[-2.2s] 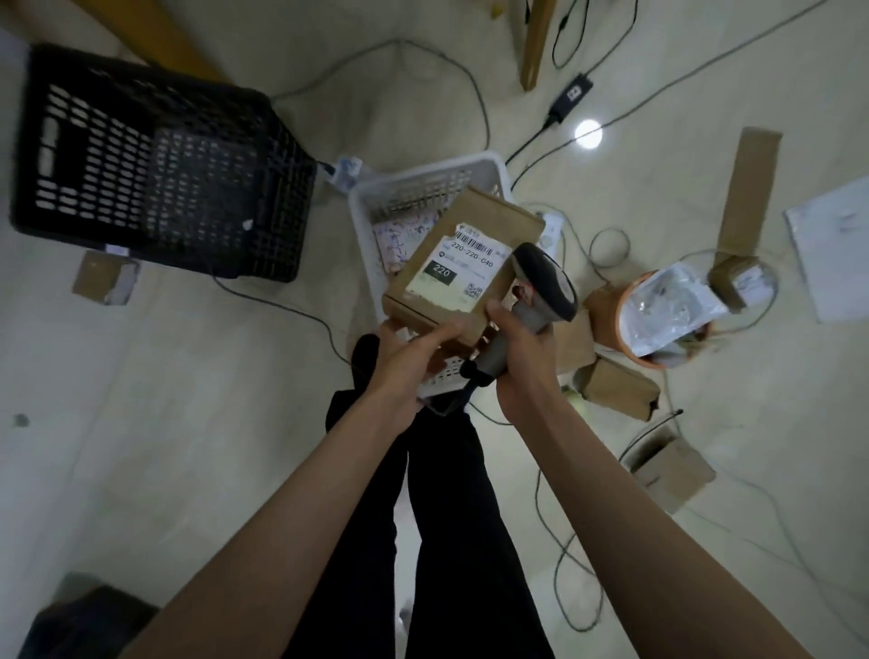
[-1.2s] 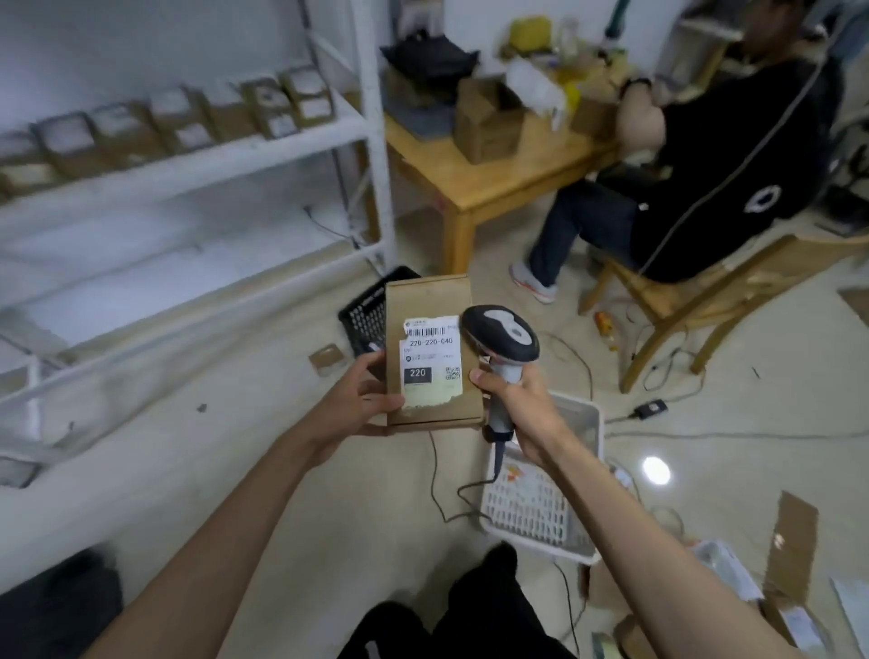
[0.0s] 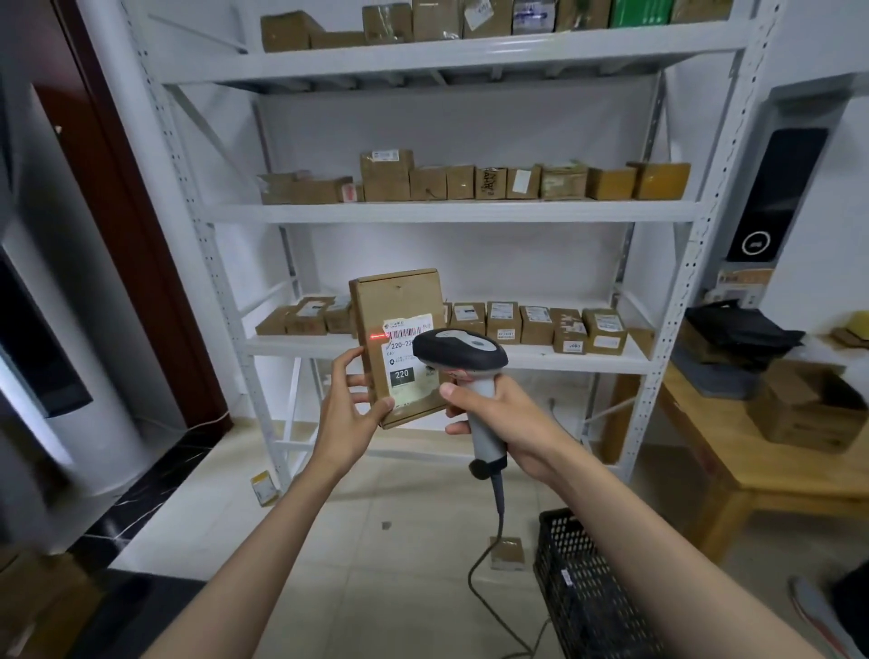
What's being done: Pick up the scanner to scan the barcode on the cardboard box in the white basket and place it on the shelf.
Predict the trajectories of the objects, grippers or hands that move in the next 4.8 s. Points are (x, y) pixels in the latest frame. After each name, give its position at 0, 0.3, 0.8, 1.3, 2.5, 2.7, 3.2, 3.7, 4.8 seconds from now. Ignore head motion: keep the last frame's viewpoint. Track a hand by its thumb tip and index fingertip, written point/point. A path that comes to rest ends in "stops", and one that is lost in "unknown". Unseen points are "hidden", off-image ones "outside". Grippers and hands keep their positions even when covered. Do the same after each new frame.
grey and black barcode scanner: (471, 376) (470, 373) (355, 285) (269, 214) (310, 209) (306, 211) (307, 218) (311, 215) (371, 242)
flat cardboard box with 220 label: (403, 345) (398, 344) (262, 278) (176, 214) (243, 193) (238, 190) (240, 186) (245, 188) (257, 183)
left hand: (394, 398)/(362, 349) (387, 396)/(353, 347) (260, 338)/(220, 289) (180, 266)/(147, 227) (237, 216)/(216, 206) (224, 204)/(211, 197) (220, 182)/(220, 190) (232, 183)/(211, 184) (323, 245)/(320, 244)
right hand: (439, 386)/(439, 377) (439, 386)/(437, 378) (331, 308)/(329, 290) (244, 231)/(247, 221) (296, 215)/(296, 208) (293, 218)/(292, 209) (296, 226)/(294, 219) (299, 223)/(298, 216) (355, 247)/(357, 240)

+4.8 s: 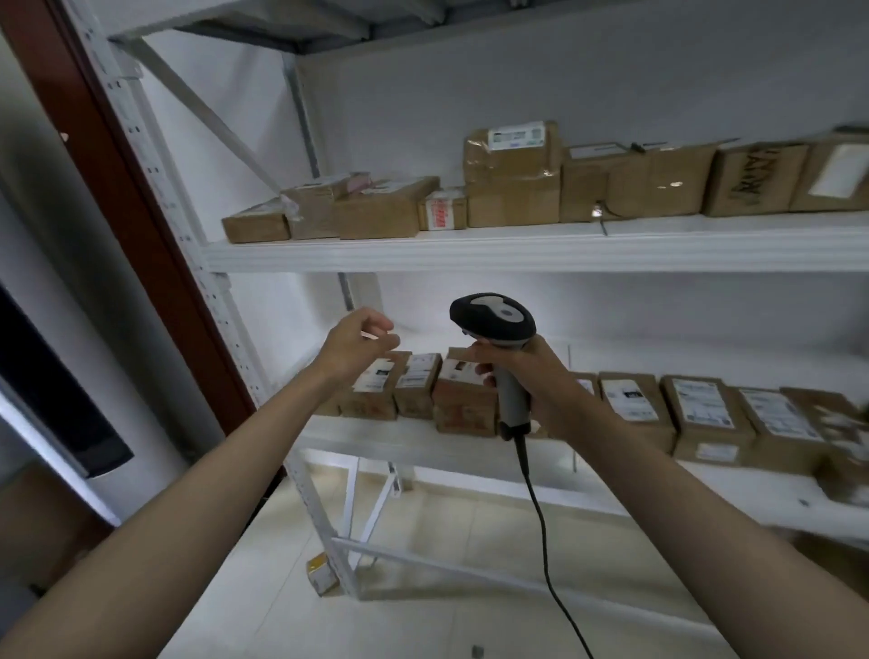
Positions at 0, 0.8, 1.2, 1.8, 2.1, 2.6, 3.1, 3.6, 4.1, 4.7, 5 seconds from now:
grey and black barcode scanner: (500, 342) outside hidden hidden hidden hidden hidden hidden outside hidden hidden
left hand: (395, 336)/(389, 329) outside unknown
right hand: (465, 356)/(467, 335) outside unknown

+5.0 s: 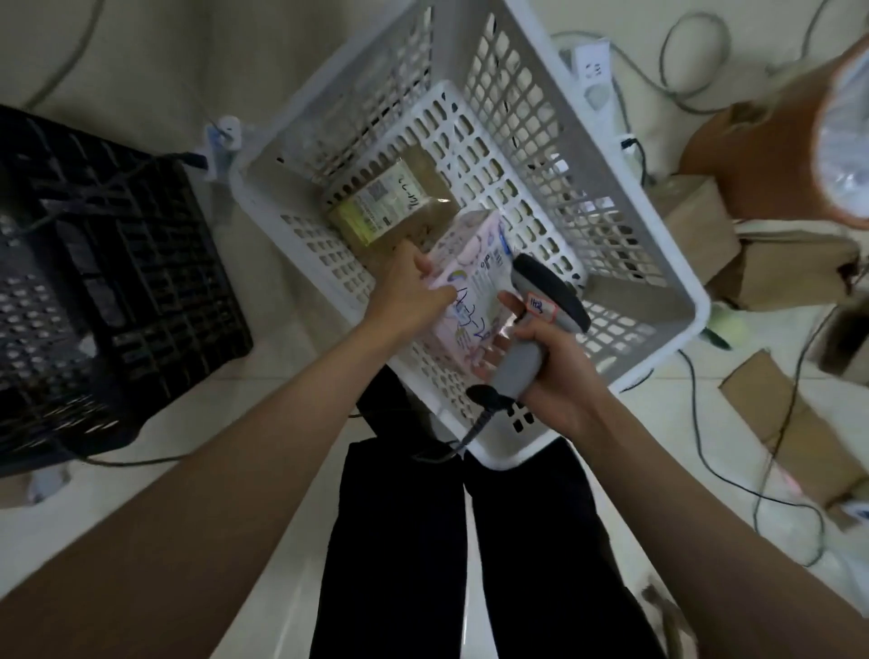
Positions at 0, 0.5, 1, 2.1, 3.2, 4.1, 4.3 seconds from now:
grey and black barcode scanner: (538, 315) (750, 401) hidden hidden hidden hidden hidden
pink patterned box: (468, 288) (425, 314) hidden hidden hidden hidden hidden
left hand: (452, 283)/(426, 270) (340, 389)/(287, 363) unknown
right hand: (505, 326)/(489, 297) (622, 495)/(557, 365) unknown

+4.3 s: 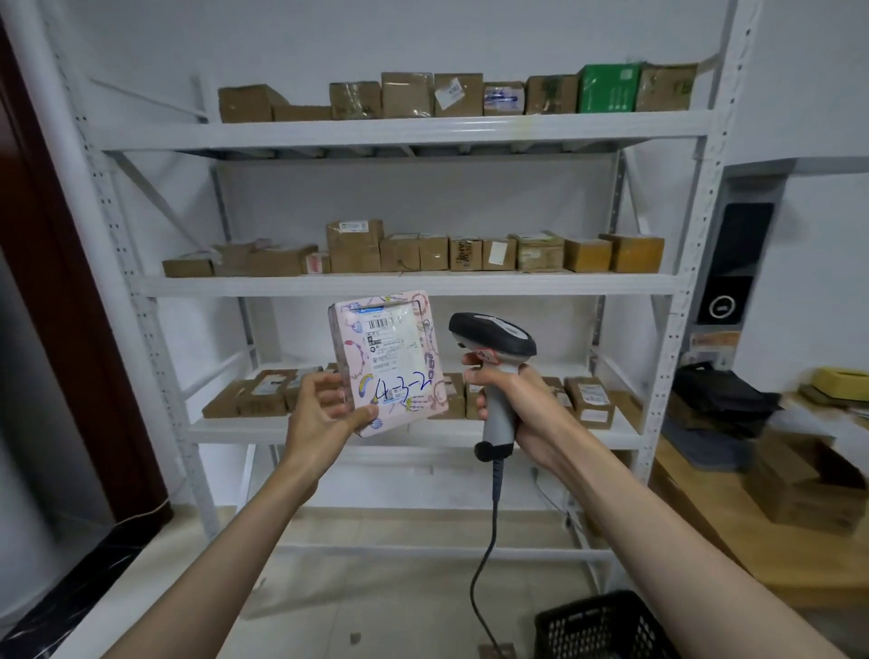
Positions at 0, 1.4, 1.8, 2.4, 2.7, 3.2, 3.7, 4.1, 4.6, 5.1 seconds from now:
grey and black barcode scanner: (497, 359) (495, 353) (493, 349) (605, 365) (640, 372) (651, 368) (627, 367) (624, 379) (621, 373) (584, 398)
pink patterned box: (390, 361) (460, 356) (456, 357) (567, 377) (605, 390) (626, 384) (616, 376) (611, 389) (608, 375) (616, 395)
left hand: (375, 408)/(342, 379) (442, 360)/(428, 353) (447, 354)/(437, 350) (552, 364)/(548, 366) (577, 382)/(583, 380) (596, 407)/(609, 387) (589, 405)/(600, 391) (589, 403)/(598, 389) (584, 390)/(586, 380) (560, 410)/(560, 399)
right hand: (465, 381)/(460, 366) (476, 355)/(478, 354) (478, 351)/(478, 349) (588, 364)/(588, 366) (622, 374)/(623, 375) (635, 374)/(641, 359) (619, 371)/(628, 365) (615, 386)/(623, 381) (614, 383)/(617, 375) (580, 416)/(579, 414)

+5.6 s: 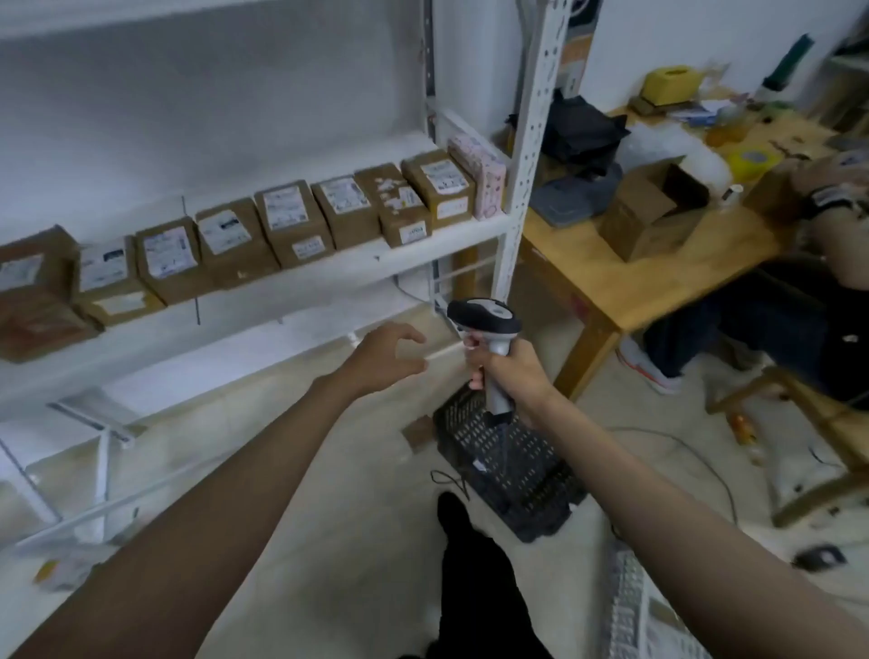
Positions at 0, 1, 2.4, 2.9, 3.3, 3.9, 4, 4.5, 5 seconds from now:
grey and black barcode scanner: (489, 337) outside outside (678, 637) outside outside outside outside outside
taped cardboard box with yellow label: hidden outside (697, 607) (669, 601) (704, 629) outside outside (813, 625) outside
left hand: (423, 364)/(422, 343) outside (685, 612)/(678, 604) (653, 601)/(651, 591) (693, 622)/(696, 611) outside/(819, 623) outside/(835, 609) (742, 567)/(738, 547) (411, 633)/(370, 588)
right hand: (470, 362)/(467, 352) outside (686, 637)/(687, 636) (679, 626)/(670, 611) outside/(714, 654) outside outside outside outside

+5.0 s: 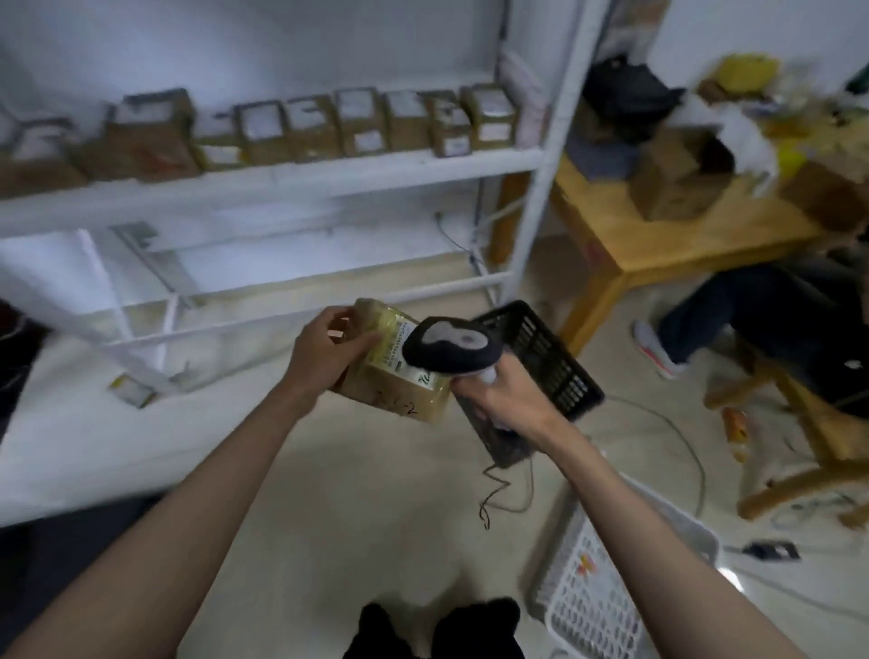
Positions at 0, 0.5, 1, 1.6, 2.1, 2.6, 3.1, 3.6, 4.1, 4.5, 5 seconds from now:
grey and black barcode scanner: (456, 351) (206, 313) outside outside outside outside outside outside outside outside outside
taped cardboard box with yellow label: (394, 361) (124, 323) outside outside outside outside outside outside outside outside outside
left hand: (381, 328)/(361, 309) (111, 279)/(89, 243) outside outside outside outside outside outside unknown
right hand: (455, 386)/(448, 380) (227, 352)/(225, 318) outside outside outside outside outside outside outside outside outside

